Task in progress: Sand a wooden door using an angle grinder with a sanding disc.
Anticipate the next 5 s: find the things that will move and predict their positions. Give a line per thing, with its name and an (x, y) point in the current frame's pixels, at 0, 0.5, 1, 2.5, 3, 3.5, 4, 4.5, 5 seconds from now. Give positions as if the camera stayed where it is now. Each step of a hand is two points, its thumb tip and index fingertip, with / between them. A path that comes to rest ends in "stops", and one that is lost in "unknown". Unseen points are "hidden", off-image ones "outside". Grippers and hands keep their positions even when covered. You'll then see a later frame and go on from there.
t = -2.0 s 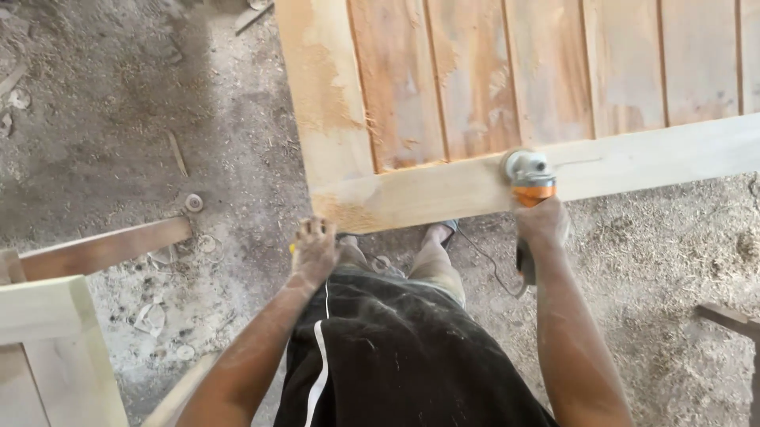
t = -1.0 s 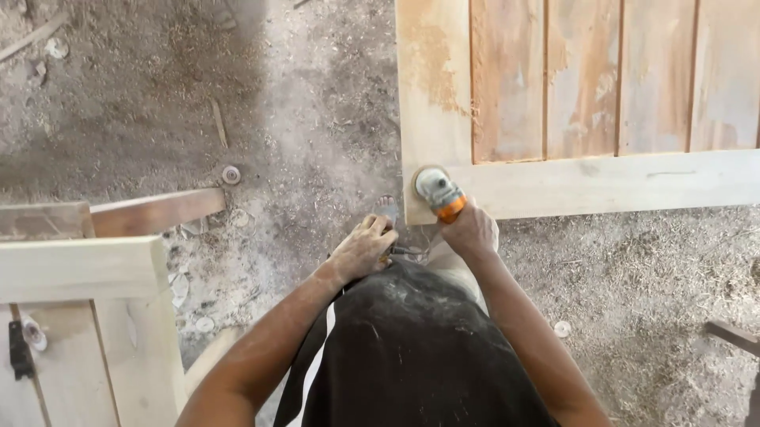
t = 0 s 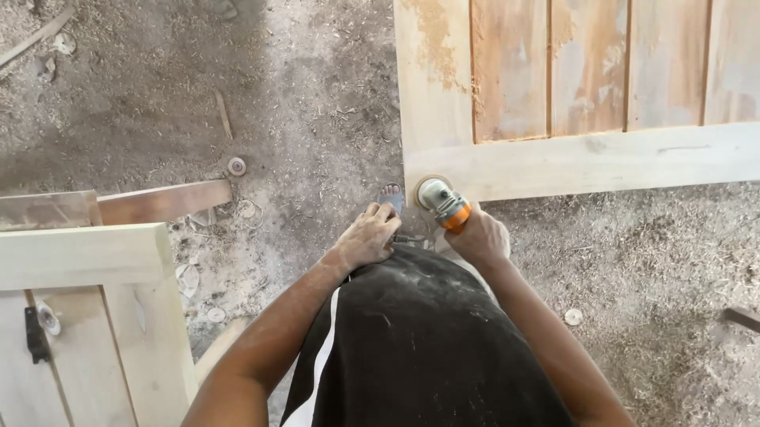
orange and grey angle grinder: (454, 213) (452, 222) (513, 223) (689, 192) (499, 199) (522, 206) (652, 202) (713, 162) (484, 183)
yellow taped power socket box: hidden hidden hidden (413, 206) (376, 216) (385, 209) (423, 199) (416, 200) (415, 197)
left hand: (388, 251)/(397, 224) (387, 242)/(394, 218) (423, 235)/(429, 218) (445, 224)/(450, 202) (409, 238)/(418, 216) (420, 229)/(424, 210) (455, 214)/(460, 195) (446, 215)/(451, 192) (404, 221)/(406, 199)
right hand: (450, 233)/(469, 217) (450, 238)/(468, 224) (509, 242)/(528, 229) (663, 203)/(689, 206) (492, 215)/(514, 209) (514, 222)/(536, 213) (635, 212)/(656, 208) (684, 178)/(708, 185) (485, 200)/(503, 188)

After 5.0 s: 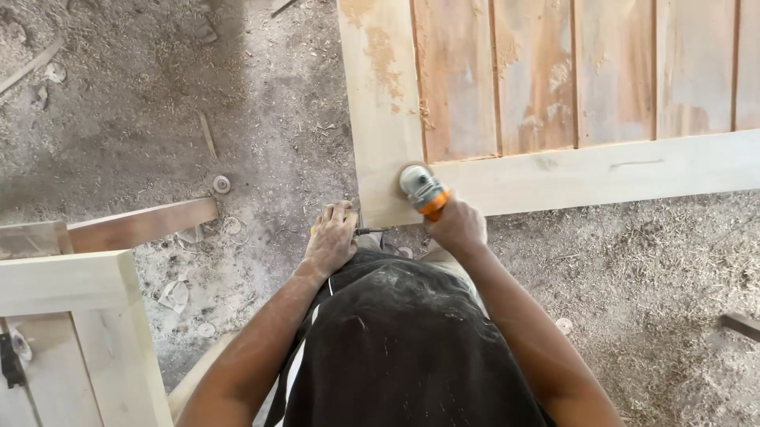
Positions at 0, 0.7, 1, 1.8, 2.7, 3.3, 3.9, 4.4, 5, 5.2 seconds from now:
orange and grey angle grinder: (431, 202) (529, 188) (587, 186) (577, 191) (388, 203) (529, 225) (380, 202) (429, 65) (427, 153) (428, 152)
yellow taped power socket box: (363, 217) (362, 213) (370, 213) (328, 232) hidden hidden hidden hidden hidden hidden
left hand: (352, 241)/(354, 219) (395, 229)/(399, 211) (403, 224)/(405, 209) (363, 238)/(365, 222) (327, 265)/(324, 246) (328, 268)/(326, 247) (360, 281)/(356, 260) (403, 258)/(395, 251) (452, 227)/(424, 219) (456, 224)/(408, 219)
right hand: (432, 218)/(451, 206) (523, 205)/(542, 196) (578, 204)/(595, 195) (557, 205)/(583, 210) (393, 225)/(405, 213) (505, 238)/(529, 236) (378, 223)/(389, 204) (419, 86)/(416, 73) (439, 162)/(426, 139) (443, 160)/(431, 137)

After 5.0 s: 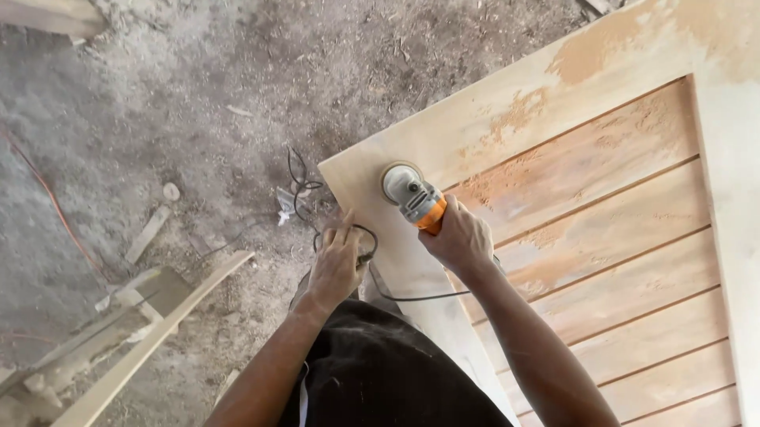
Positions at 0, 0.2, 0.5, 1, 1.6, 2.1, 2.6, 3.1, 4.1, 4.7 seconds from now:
orange and grey angle grinder: (429, 211) (430, 210) (455, 197) (479, 199) (543, 173) (682, 113) (624, 129) (429, 196) (715, 70) (458, 165)
yellow taped power socket box: hidden hidden (327, 236) (326, 236) (339, 229) (341, 225) (330, 227) (326, 233) (329, 225) (304, 251)
left hand: (363, 264)/(358, 234) (367, 265)/(351, 215) (363, 268)/(348, 210) (363, 267)/(349, 208) (367, 267)/(352, 208) (370, 270)/(356, 204) (367, 265)/(351, 204) stops
right hand: (425, 228)/(443, 204) (428, 230)/(447, 207) (447, 217)/(469, 197) (465, 221)/(488, 198) (528, 190)/(555, 169) (650, 125)/(684, 119) (597, 143)/(626, 137) (430, 210)/(451, 187) (678, 81)/(712, 75) (452, 181)/(470, 160)

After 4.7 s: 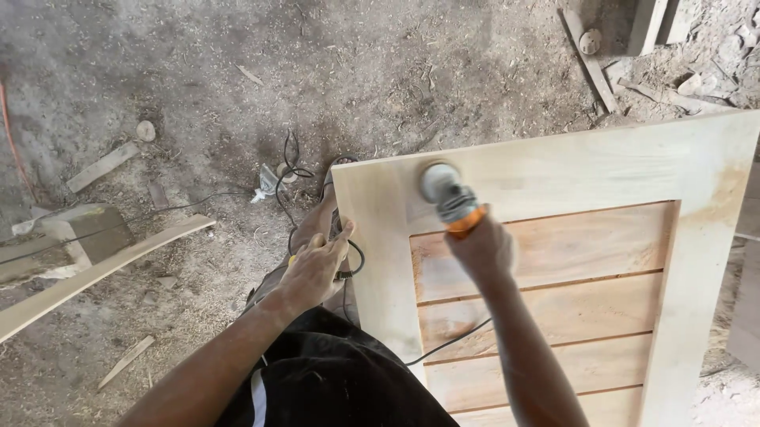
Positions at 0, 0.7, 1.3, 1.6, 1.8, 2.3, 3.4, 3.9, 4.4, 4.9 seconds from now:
orange and grey angle grinder: (463, 217) (557, 191) (702, 186) (642, 186) (571, 202) (485, 346) outside outside (455, 307) (445, 293)
yellow taped power socket box: (296, 259) (320, 242) (319, 240) (321, 238) (327, 245) hidden (422, 183) (432, 184) stops
left hand: (342, 286)/(348, 222) (346, 287)/(352, 220) (327, 277)/(347, 220) (338, 282)/(354, 219) (346, 285)/(358, 228) (339, 253)/(353, 238) (384, 209)/(417, 222) (419, 392)/(421, 378) (450, 323)/(461, 317) (442, 300)/(454, 307)
right hand: (453, 230)/(475, 216) (534, 202)/(562, 193) (667, 187)/(691, 196) (613, 196)/(635, 201) (553, 212)/(573, 212) (462, 348)/(481, 345) outside outside/(502, 408) (437, 318)/(466, 317) (430, 305)/(457, 302)

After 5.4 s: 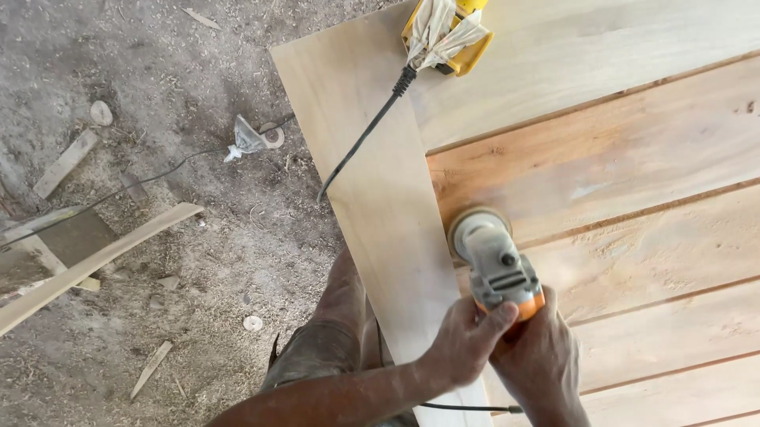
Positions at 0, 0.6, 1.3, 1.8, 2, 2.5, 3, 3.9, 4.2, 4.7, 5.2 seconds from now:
orange and grey angle grinder: (508, 292) (497, 228) (514, 236) (504, 231) (516, 222) (584, 204) (658, 178) outside outside (624, 208) (553, 203)
left hand: (510, 306)/(520, 307) (498, 243)/(516, 244) (514, 253)/(531, 251) (510, 245)/(523, 249) (521, 234)/(538, 237) (599, 208)/(607, 214) (688, 179)/(676, 193) outside outside (655, 223)/(642, 224) (567, 214)/(577, 215)
right hand: (485, 310)/(527, 299) (475, 246)/(520, 239) (491, 256)/(536, 244) (482, 252)/(527, 234) (494, 245)/(540, 225) (552, 230)/(604, 214) (619, 205)/(674, 186) outside outside (593, 235)/(634, 220) (538, 229)/(580, 211)

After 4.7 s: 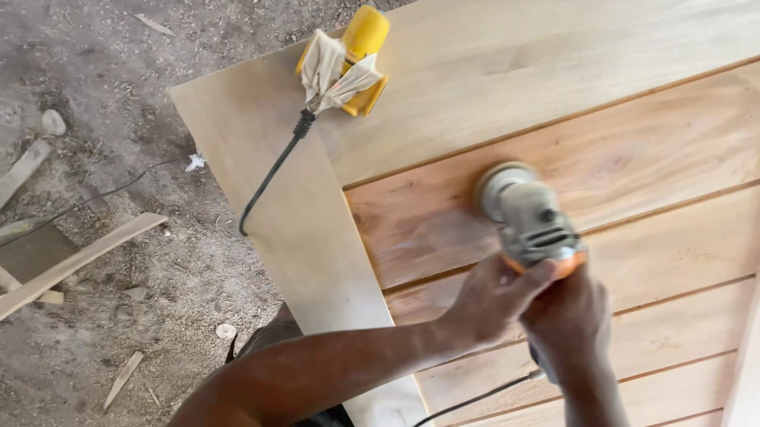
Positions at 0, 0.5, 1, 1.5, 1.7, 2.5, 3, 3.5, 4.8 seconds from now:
orange and grey angle grinder: (541, 247) (471, 244) (634, 212) (709, 180) (737, 182) (521, 260) (436, 295) (444, 302) (494, 323)
left hand: (556, 272)/(559, 263) (470, 265)/(494, 256) (661, 219)/(649, 226) (732, 196)/(705, 204) (737, 203)/(713, 211) (527, 282)/(540, 272) (434, 321)/(460, 315) (440, 332)/(466, 313) (501, 353)/(512, 331)
right hand: (517, 270)/(556, 255) (459, 268)/(501, 249) (599, 226)/(643, 208) (668, 198)/(713, 181) (692, 200)/(735, 186) (496, 283)/(532, 268) (428, 314)/(469, 292) (424, 324)/(470, 301) (475, 340)/(518, 320)

